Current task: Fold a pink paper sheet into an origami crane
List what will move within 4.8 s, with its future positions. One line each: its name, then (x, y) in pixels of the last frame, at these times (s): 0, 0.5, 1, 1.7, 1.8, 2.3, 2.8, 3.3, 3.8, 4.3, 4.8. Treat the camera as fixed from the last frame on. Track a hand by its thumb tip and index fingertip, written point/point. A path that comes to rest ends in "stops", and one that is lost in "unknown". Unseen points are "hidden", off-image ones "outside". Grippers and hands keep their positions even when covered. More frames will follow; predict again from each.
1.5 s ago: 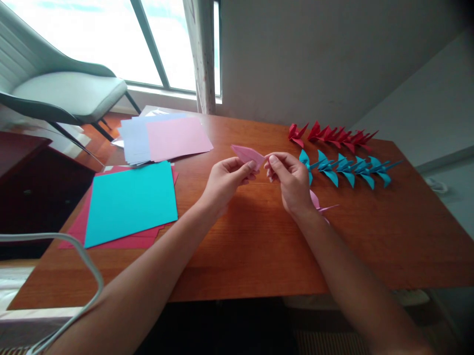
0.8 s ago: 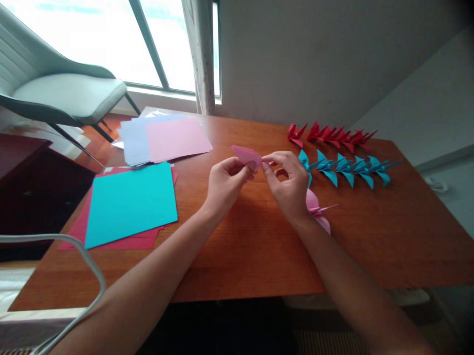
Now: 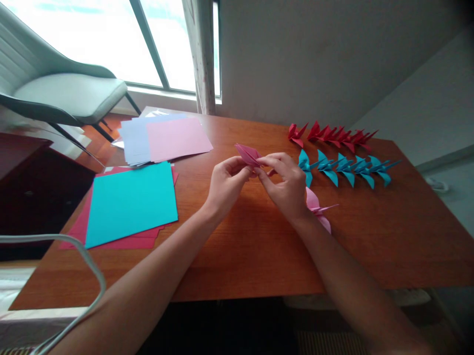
pink origami crane: (250, 157) (250, 158) (255, 157) (260, 156) (261, 156) (261, 162) (262, 167) (265, 171) (266, 171) (261, 171) (260, 172)
left hand: (258, 169)/(261, 163) (258, 167)/(259, 166) (260, 169)/(259, 171) (261, 162)/(257, 165) (261, 162)/(255, 166) (259, 169)/(255, 167) (267, 171)/(263, 176) (269, 177)/(266, 181) (271, 178)/(268, 182) (272, 182)/(269, 185) (271, 180)/(268, 186)
right hand: (258, 169)/(253, 164) (255, 169)/(253, 163) (262, 167)/(257, 162) (259, 165)/(257, 160) (259, 165)/(256, 161) (260, 165)/(260, 162) (262, 163)/(262, 163) (266, 160)/(269, 161) (271, 157)/(268, 162) (261, 163)/(261, 164) (261, 163)/(260, 167)

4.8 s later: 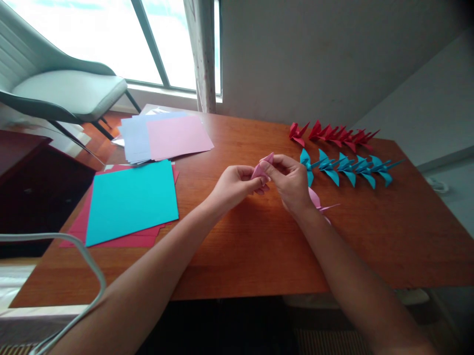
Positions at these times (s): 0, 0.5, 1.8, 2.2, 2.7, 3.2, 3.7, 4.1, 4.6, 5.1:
pink origami crane: (261, 171) (266, 169) (262, 175) (262, 175) (260, 168) (265, 166) (264, 158) (264, 163) (257, 168) (257, 165)
left hand: (272, 179)/(270, 185) (263, 175)/(262, 184) (272, 179)/(270, 186) (272, 170)/(270, 188) (267, 179)/(268, 187) (267, 171)/(266, 181) (259, 171)/(261, 175) (261, 167)/(261, 179) (255, 168)/(258, 174) (255, 164)/(255, 167)

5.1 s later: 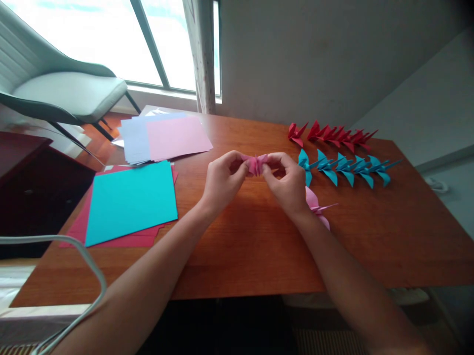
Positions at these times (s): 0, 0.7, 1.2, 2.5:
pink origami crane: (255, 166) (256, 164) (259, 164) (262, 157)
right hand: (262, 166)/(261, 163) (257, 168)/(254, 165) (263, 161)/(256, 166) (276, 150)/(273, 154)

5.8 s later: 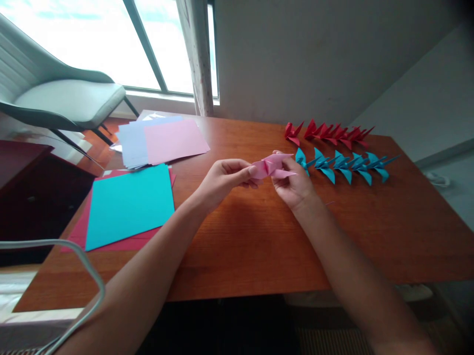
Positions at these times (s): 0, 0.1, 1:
left hand: (261, 170)/(258, 178) (259, 168)/(256, 174) (267, 187)/(264, 187)

